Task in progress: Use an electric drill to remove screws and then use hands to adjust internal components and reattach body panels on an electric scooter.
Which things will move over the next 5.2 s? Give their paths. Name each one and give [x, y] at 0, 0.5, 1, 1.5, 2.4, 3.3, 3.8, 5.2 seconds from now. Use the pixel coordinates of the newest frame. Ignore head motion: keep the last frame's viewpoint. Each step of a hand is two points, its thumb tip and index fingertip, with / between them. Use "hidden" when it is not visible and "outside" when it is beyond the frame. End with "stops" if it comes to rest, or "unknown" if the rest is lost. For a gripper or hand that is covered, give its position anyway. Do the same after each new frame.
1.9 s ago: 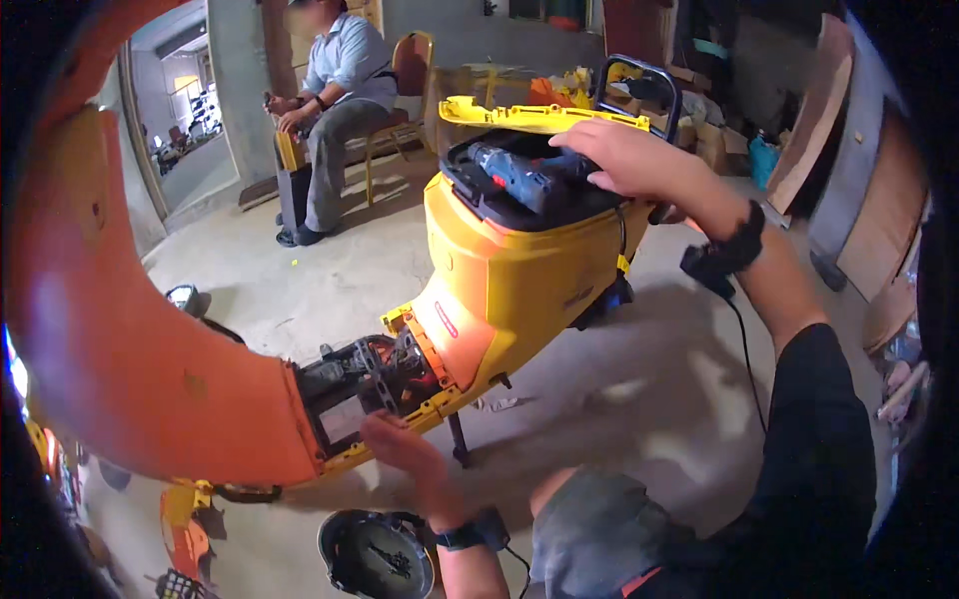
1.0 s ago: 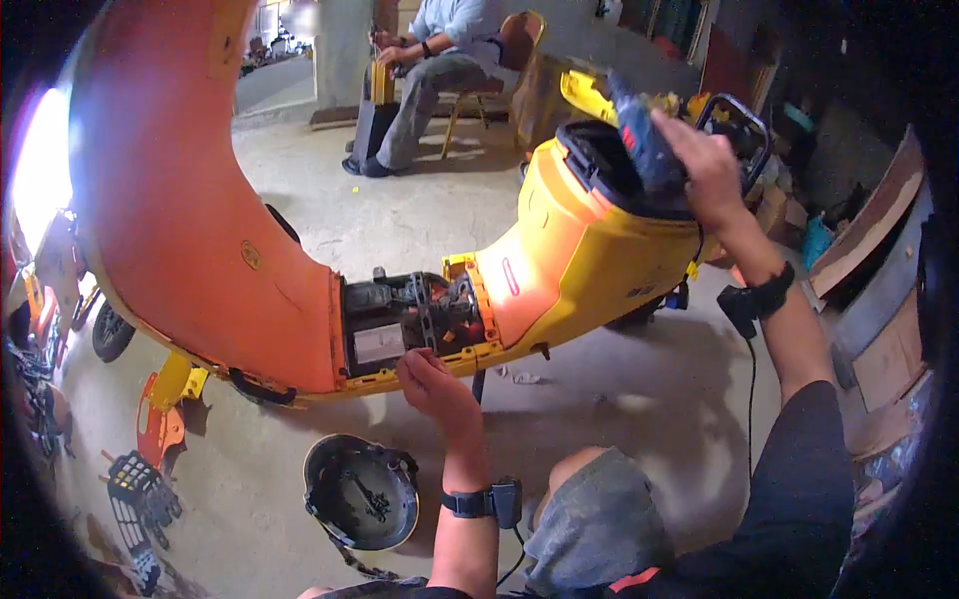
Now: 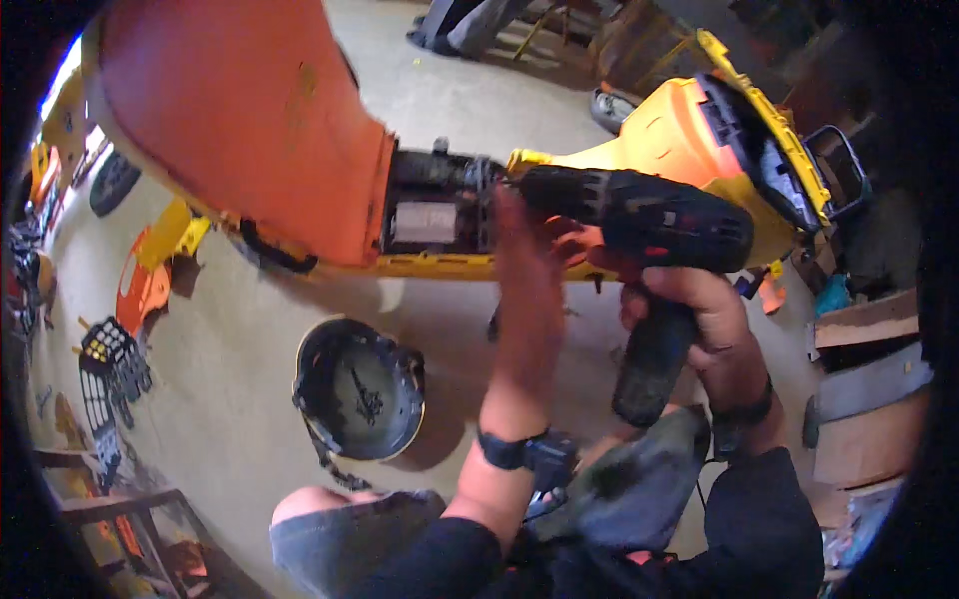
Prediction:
dark blue cordless drill: [659, 232] [611, 263] [614, 257] [611, 258] [587, 230] [587, 227] [588, 238] [610, 252]
left hand: [500, 195]/[558, 190] [549, 232]/[588, 232] [554, 231]/[591, 227] [549, 235]/[588, 229] [516, 235]/[575, 215] [511, 237]/[517, 260] [512, 232]/[524, 249] [523, 243]/[523, 267]
right hand: [658, 276]/[626, 243] [606, 289]/[603, 261] [605, 282]/[602, 260] [602, 281]/[598, 261] [581, 261]/[579, 255] [594, 257]/[589, 246] [593, 267]/[584, 254] [604, 265]/[599, 271]

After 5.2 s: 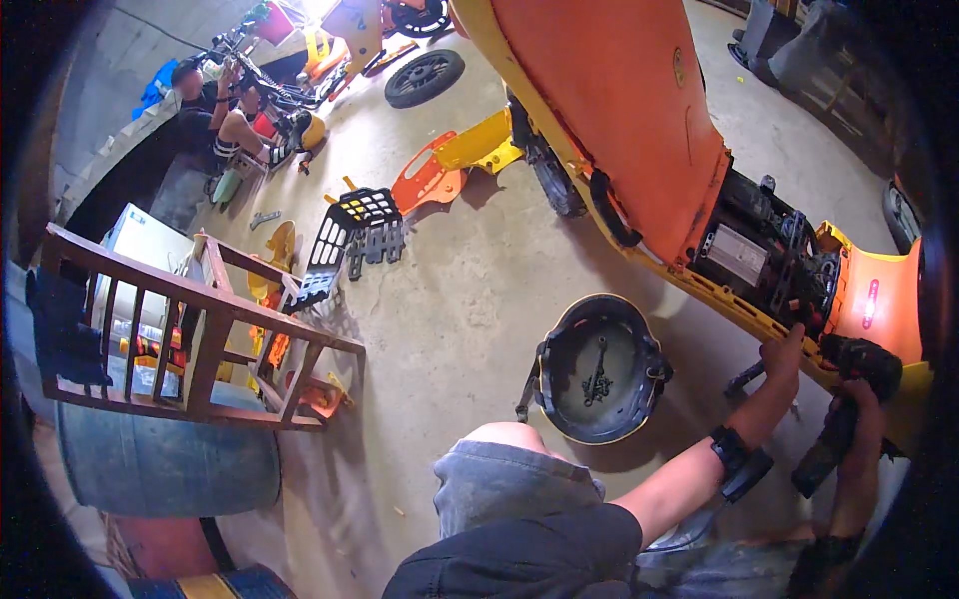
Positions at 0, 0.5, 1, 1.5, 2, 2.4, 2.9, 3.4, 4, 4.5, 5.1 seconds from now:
left hand: [798, 318]/[786, 341] [804, 330]/[787, 323] [793, 338]/[787, 332] [755, 297]/[771, 276] [738, 324]/[760, 304] [748, 313]/[768, 290] [752, 314]/[772, 291] [748, 315]/[766, 292] [757, 330]/[763, 313] [793, 342]/[760, 318] [801, 343]/[760, 320]

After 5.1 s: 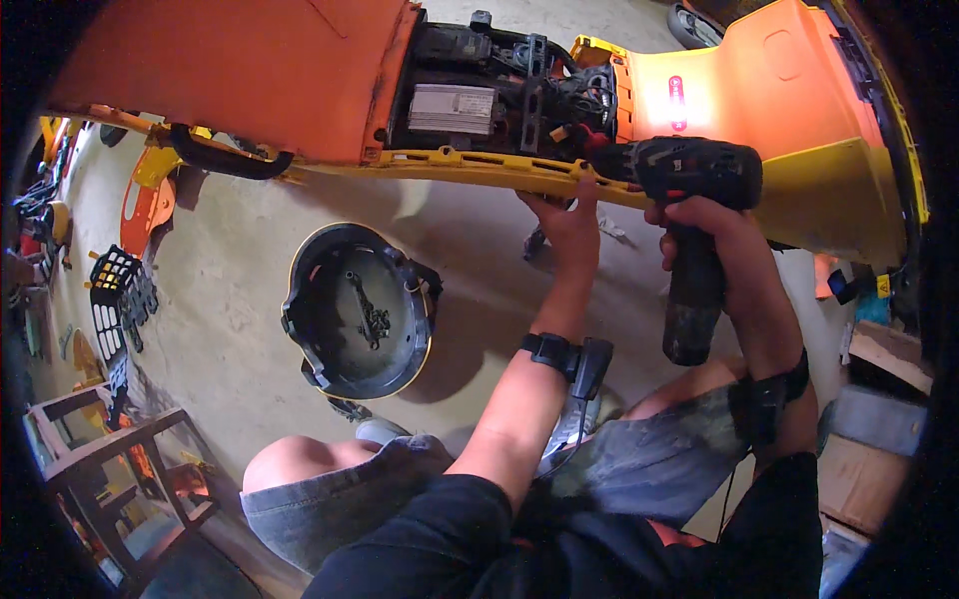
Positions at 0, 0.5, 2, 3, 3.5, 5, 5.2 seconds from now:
dark blue cordless drill: [695, 181] [680, 180] [673, 119] [705, 132] [720, 183] [681, 165] [677, 167]
left hand: [588, 175]/[523, 169] [585, 176]/[516, 170] [591, 184]/[519, 178] [587, 175]/[529, 167] [591, 160]/[531, 165] [396, 138]/[383, 137] [394, 141]/[380, 136]
right hand: [677, 207]/[666, 194] [678, 206]/[662, 195] [664, 167]/[659, 158] [676, 157]/[667, 160] [717, 204]/[693, 192] [668, 176]/[644, 183] [653, 188]/[629, 191]

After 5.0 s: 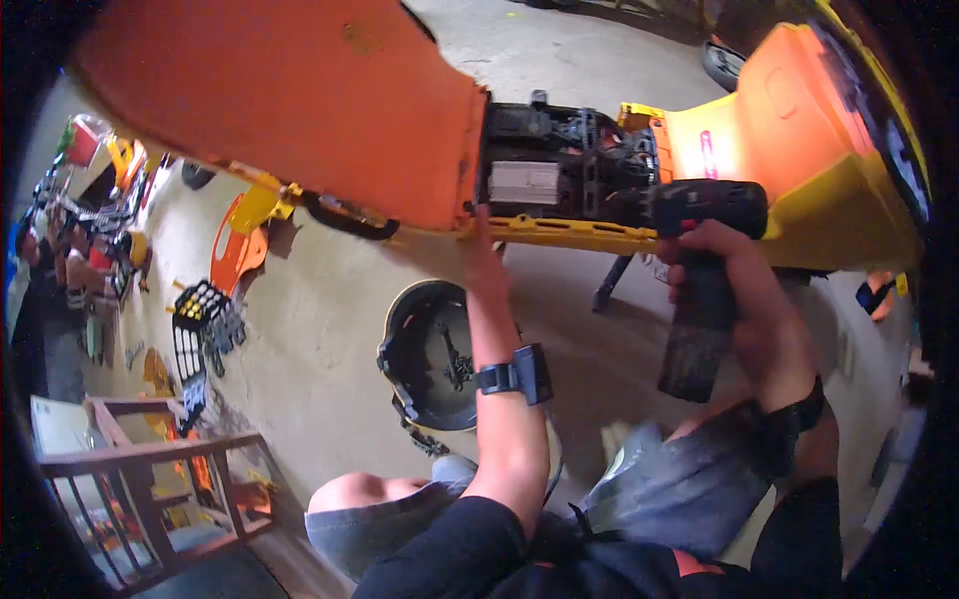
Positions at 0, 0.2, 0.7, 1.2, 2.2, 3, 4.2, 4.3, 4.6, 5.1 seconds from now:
dark blue cordless drill: [701, 219] [700, 221] [706, 233] [686, 237] [655, 368] [605, 366] [603, 366] [606, 367] [603, 365] [594, 364]
left hand: [483, 208]/[470, 206] [481, 211]/[468, 206] [460, 210]/[458, 207] [468, 200]/[469, 217] [448, 250]/[457, 245] [449, 377]/[441, 376] [453, 353]/[450, 350] [452, 352]/[448, 350] [453, 353]/[448, 349] [445, 362]/[435, 361]
right hand: [691, 230]/[676, 237] [681, 241]/[666, 245] [685, 250]/[671, 253] [670, 261]/[660, 253] [671, 390]/[654, 350] [630, 370]/[614, 344] [631, 375]/[611, 348] [631, 374]/[610, 347] [618, 365]/[608, 350] [616, 363]/[606, 343]

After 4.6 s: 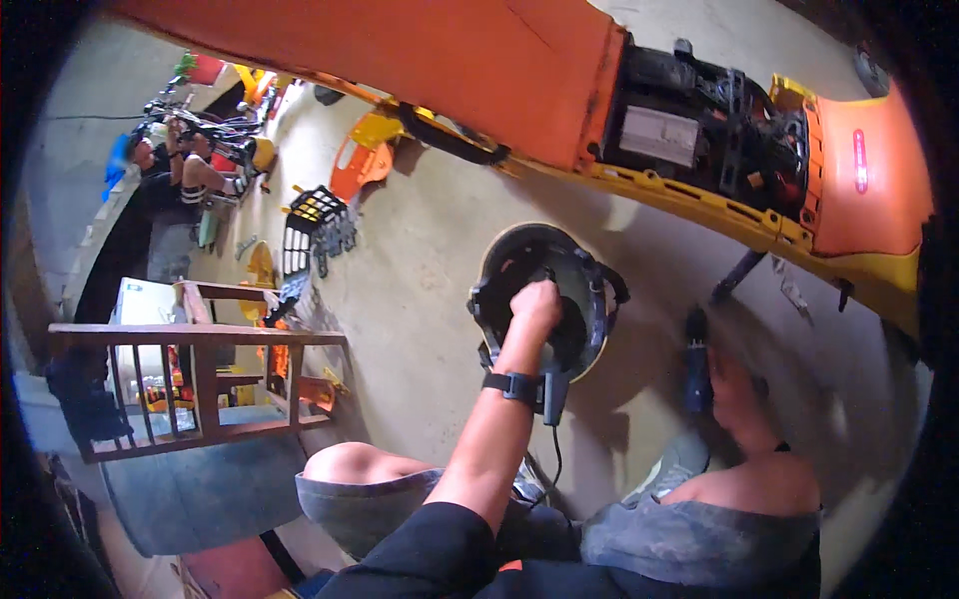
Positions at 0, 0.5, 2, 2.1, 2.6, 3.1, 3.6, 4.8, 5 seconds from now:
dark blue cordless drill: [697, 367] [688, 362] [739, 239] [737, 234] [743, 249] [748, 238] [734, 217] [710, 213] [712, 211]
left hand: [550, 306]/[546, 300] [539, 313]/[529, 309] [595, 152]/[612, 139] [587, 153]/[605, 139] [603, 177]/[616, 159] [604, 163]/[630, 146] [599, 167]/[619, 142] [588, 167]/[605, 141] [586, 167]/[605, 141]
right hand: [711, 373]/[707, 352] [710, 369]/[707, 344] [738, 288]/[741, 243] [721, 283]/[722, 230] [717, 290]/[721, 249] [728, 280]/[736, 233] [725, 260]/[713, 217] [700, 257]/[694, 211] [697, 251]/[692, 211]

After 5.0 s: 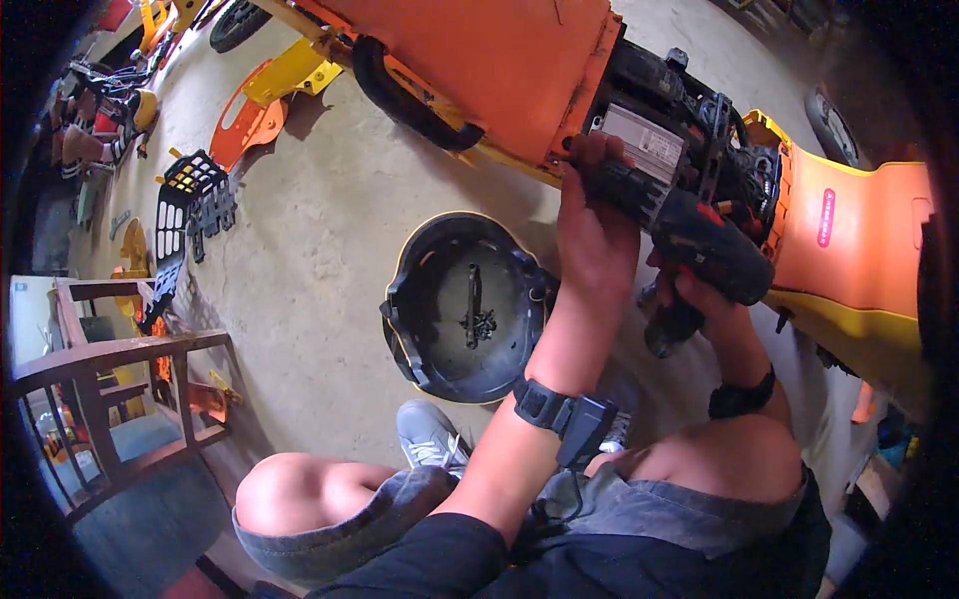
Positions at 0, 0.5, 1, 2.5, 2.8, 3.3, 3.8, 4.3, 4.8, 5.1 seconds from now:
dark blue cordless drill: [695, 240] [693, 240] [699, 237] [681, 222] [688, 213] [692, 180] [649, 189] [709, 241] [665, 246] [660, 242]
left hand: [561, 163]/[587, 137] [566, 177]/[601, 158] [506, 167]/[511, 154] [510, 161]/[525, 147] [512, 157]/[525, 146] [510, 162]/[523, 152] [520, 158]/[535, 144] [520, 162]/[529, 143] [543, 165]/[524, 142] [544, 163]/[523, 144]
right hand: [679, 281]/[666, 230] [676, 277]/[668, 228] [683, 278]/[675, 217] [670, 263]/[659, 217] [675, 255]/[662, 217] [679, 224]/[667, 201] [644, 239]/[634, 217] [692, 294]/[689, 237] [650, 296]/[654, 252] [650, 284]/[647, 251]

